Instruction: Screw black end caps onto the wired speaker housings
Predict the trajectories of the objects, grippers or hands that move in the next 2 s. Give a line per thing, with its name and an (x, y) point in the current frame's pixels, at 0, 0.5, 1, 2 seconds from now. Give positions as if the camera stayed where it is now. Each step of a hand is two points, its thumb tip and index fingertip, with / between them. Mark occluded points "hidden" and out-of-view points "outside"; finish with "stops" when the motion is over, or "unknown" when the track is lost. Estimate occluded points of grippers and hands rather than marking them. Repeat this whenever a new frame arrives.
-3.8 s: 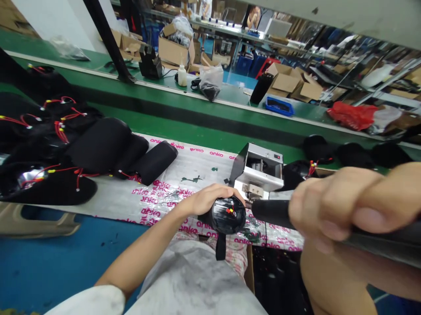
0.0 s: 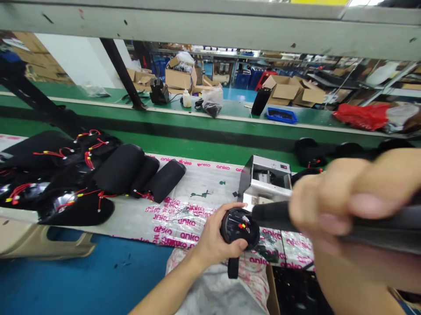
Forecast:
black electric screwdriver: hidden hidden (290, 181) (321, 194)
left hand: (251, 244)/(243, 206) (249, 245)/(240, 208) (256, 269)/(241, 212) (249, 256)/(235, 206)

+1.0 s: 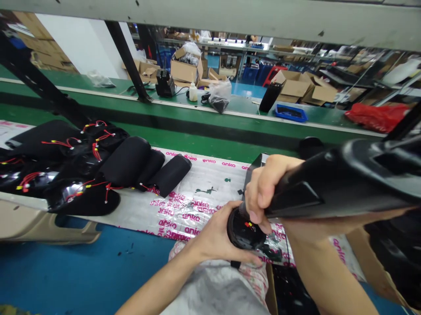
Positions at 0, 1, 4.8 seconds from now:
left hand: (263, 269)/(247, 211) (254, 254)/(242, 205) (243, 253)/(235, 235)

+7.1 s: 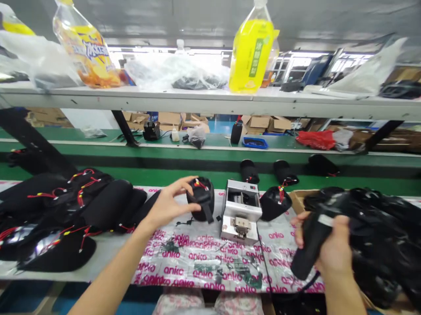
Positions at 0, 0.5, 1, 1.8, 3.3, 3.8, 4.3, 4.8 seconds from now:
black electric screwdriver: (316, 238) (298, 244) (288, 247) (280, 241) stops
black wired speaker housing with strap: (201, 198) (202, 167) (187, 164) stops
black wired speaker housing: (249, 171) (249, 171) (247, 172) (224, 159) (216, 252) stops
black end cap with strap: hidden hidden hidden hidden (241, 233) (252, 242) (247, 240) (234, 245)
left hand: (201, 205)/(191, 197) (207, 165)/(202, 158) (239, 177)/(255, 169) (230, 170)/(212, 148) (231, 251)/(229, 248) (232, 247)/(231, 248) (233, 248)/(232, 250) (226, 246)/(228, 250)

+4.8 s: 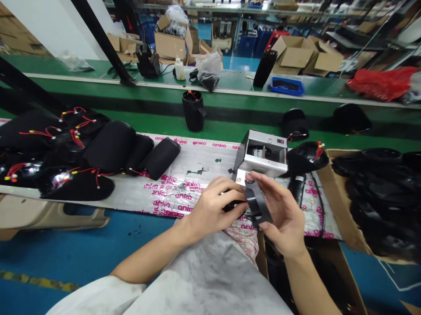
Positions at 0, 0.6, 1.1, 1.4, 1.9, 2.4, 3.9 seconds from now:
black wired speaker housing: (232, 201) (228, 206) (227, 208) (226, 207) (227, 203) (229, 204) (225, 206)
black end cap with strap: (257, 202) (232, 202) (230, 205) (229, 204) (227, 200) (230, 202) (225, 203)
left hand: (243, 200)/(245, 204) (229, 180)/(242, 185) (226, 181)/(238, 187) (232, 180)/(241, 187) (212, 199)/(219, 184) (223, 187)/(222, 188) (233, 181)/(241, 192)
right hand: (254, 220)/(262, 181) (250, 211)/(254, 184) (230, 219)/(242, 191) (229, 218)/(240, 194) (238, 212)/(247, 188) (242, 211)/(243, 195) (249, 208)/(247, 199)

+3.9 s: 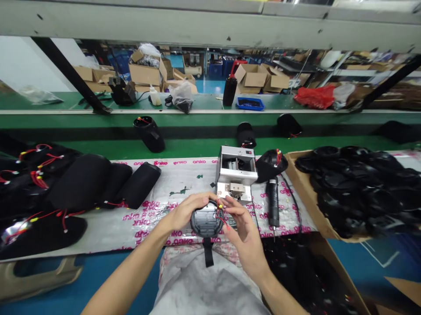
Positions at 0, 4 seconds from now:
black electric screwdriver: (273, 202) (293, 179)
left hand: (210, 197)/(221, 205) (196, 198)/(211, 195)
right hand: (228, 220)/(228, 210) (324, 190)/(252, 175)

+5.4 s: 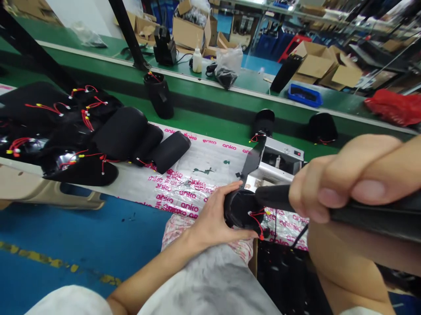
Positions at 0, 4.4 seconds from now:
black electric screwdriver: (342, 208) (391, 228)
left hand: (259, 242)/(240, 185) (250, 236)/(232, 186)

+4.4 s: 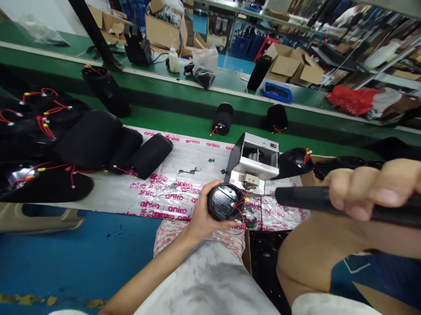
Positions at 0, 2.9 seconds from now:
black electric screwdriver: (342, 201) (365, 203)
left hand: (237, 228)/(217, 183) (237, 183)/(241, 192)

